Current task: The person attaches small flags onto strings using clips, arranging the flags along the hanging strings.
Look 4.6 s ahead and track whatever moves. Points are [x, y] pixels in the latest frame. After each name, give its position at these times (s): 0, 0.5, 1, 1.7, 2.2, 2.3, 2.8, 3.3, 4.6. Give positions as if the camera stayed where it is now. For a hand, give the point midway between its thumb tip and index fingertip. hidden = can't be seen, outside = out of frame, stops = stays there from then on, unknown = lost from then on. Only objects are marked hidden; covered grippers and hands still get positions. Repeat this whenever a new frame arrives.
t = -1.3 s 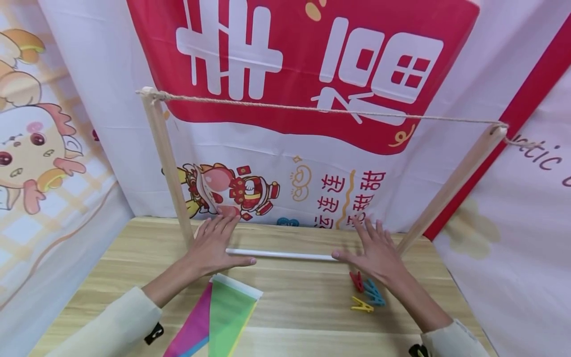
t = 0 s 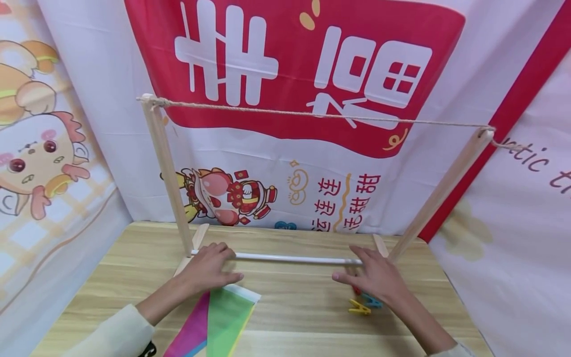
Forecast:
green triangular flag: [228, 316] [228, 316] [228, 316] [227, 317] [228, 316] [228, 316] [229, 315] [231, 308] [237, 290]
red clothespin: [356, 290] [356, 290] [356, 290] [357, 280] [357, 279] [357, 279] [357, 278] [355, 277] [359, 264]
left hand: [235, 267] [232, 277] [228, 283] [223, 288] [222, 288] [222, 288] [222, 284] [221, 279] [227, 261]
right hand: [338, 258] [341, 268] [346, 273] [349, 282] [345, 284] [345, 284] [344, 282] [344, 280] [349, 266]

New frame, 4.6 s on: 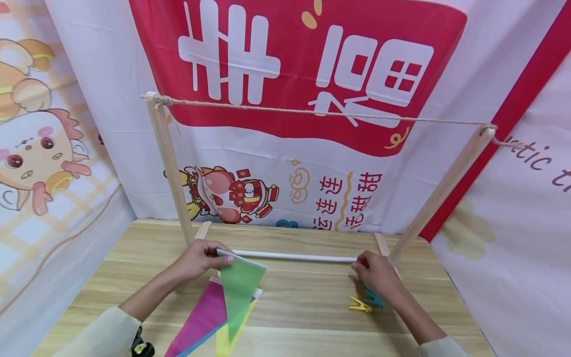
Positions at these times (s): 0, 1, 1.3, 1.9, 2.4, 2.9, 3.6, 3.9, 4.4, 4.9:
green triangular flag: [239, 287] [244, 257] [244, 252] [245, 243] [245, 237] [243, 228] [245, 218] [243, 214] [245, 204] [246, 198]
red clothespin: [360, 262] [361, 252] [362, 249] [360, 243] [358, 235] [355, 225] [353, 213] [350, 209] [346, 199] [343, 192]
left hand: [229, 258] [227, 234] [226, 231] [226, 222] [225, 216] [222, 208] [222, 197] [219, 193] [222, 182] [221, 177]
right hand: [350, 265] [350, 253] [350, 249] [349, 245] [348, 237] [344, 225] [342, 214] [339, 211] [334, 202] [330, 195]

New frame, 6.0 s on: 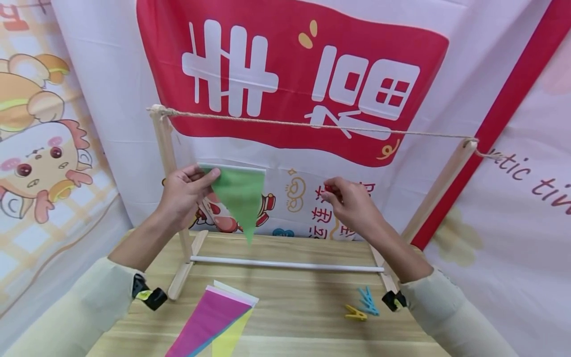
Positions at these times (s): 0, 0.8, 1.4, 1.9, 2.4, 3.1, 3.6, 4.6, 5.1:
green triangular flag: [240, 193] [236, 180] [235, 170] [230, 163] [228, 157] [226, 152] [224, 151] stops
red clothespin: [328, 188] [326, 181] [319, 173] [306, 164] [297, 158] [282, 146] [269, 132] [243, 114] [228, 110]
left hand: [216, 169] [211, 155] [207, 143] [202, 134] [199, 126] [197, 121] [196, 120] [193, 119] [192, 118]
right hand: [317, 192] [313, 184] [307, 176] [292, 168] [283, 163] [268, 150] [257, 137] [230, 100] [218, 97]

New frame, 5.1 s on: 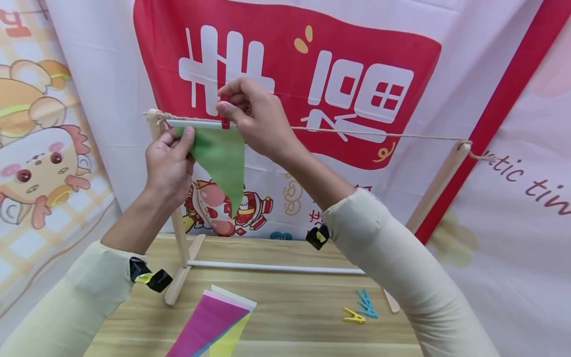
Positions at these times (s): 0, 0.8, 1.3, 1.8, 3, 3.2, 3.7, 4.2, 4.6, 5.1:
red clothespin: [225, 116] [213, 112] [210, 112] [207, 115] stops
left hand: [189, 123] [189, 124] [188, 124] [189, 123] [190, 127] [190, 128] [193, 133] [198, 143] [203, 155] [207, 166]
right hand: [215, 102] [204, 94] [203, 93] [199, 97] [202, 97] [208, 99] [220, 100] [227, 113] [229, 127] [240, 146]

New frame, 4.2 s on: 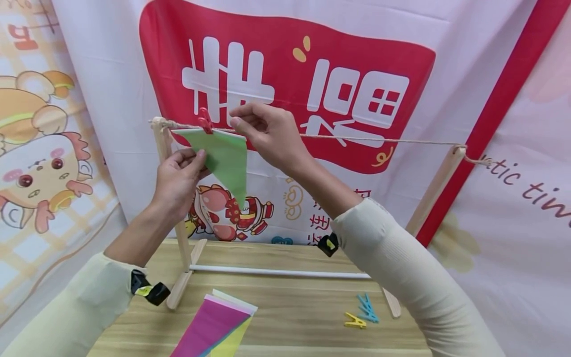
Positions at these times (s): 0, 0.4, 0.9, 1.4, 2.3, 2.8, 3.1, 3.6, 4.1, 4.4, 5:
left hand: [200, 149] [205, 160] [209, 170] [214, 181] [218, 190] [222, 196] [225, 199] [226, 208] [229, 217] [230, 222] [232, 228]
right hand: [227, 120] [229, 133] [239, 151] [255, 163] [277, 183] [290, 191] [297, 198] [305, 207] [311, 217] [312, 224] [313, 229]

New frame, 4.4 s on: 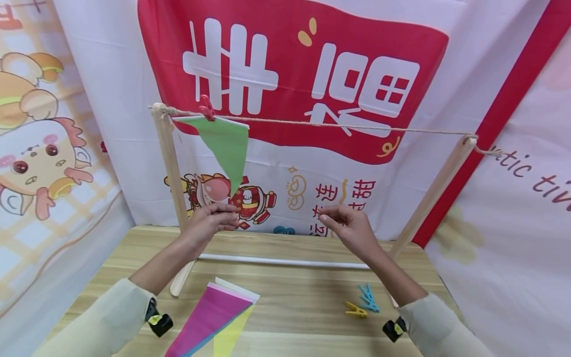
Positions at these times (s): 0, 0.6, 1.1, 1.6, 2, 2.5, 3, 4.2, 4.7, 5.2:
left hand: [232, 212] [235, 218] [233, 218] [234, 223] [236, 229] [234, 236] [232, 243] [232, 264] [229, 280] [225, 292]
right hand: [315, 215] [316, 220] [320, 224] [325, 231] [328, 238] [330, 243] [330, 249] [337, 267] [337, 284] [337, 296]

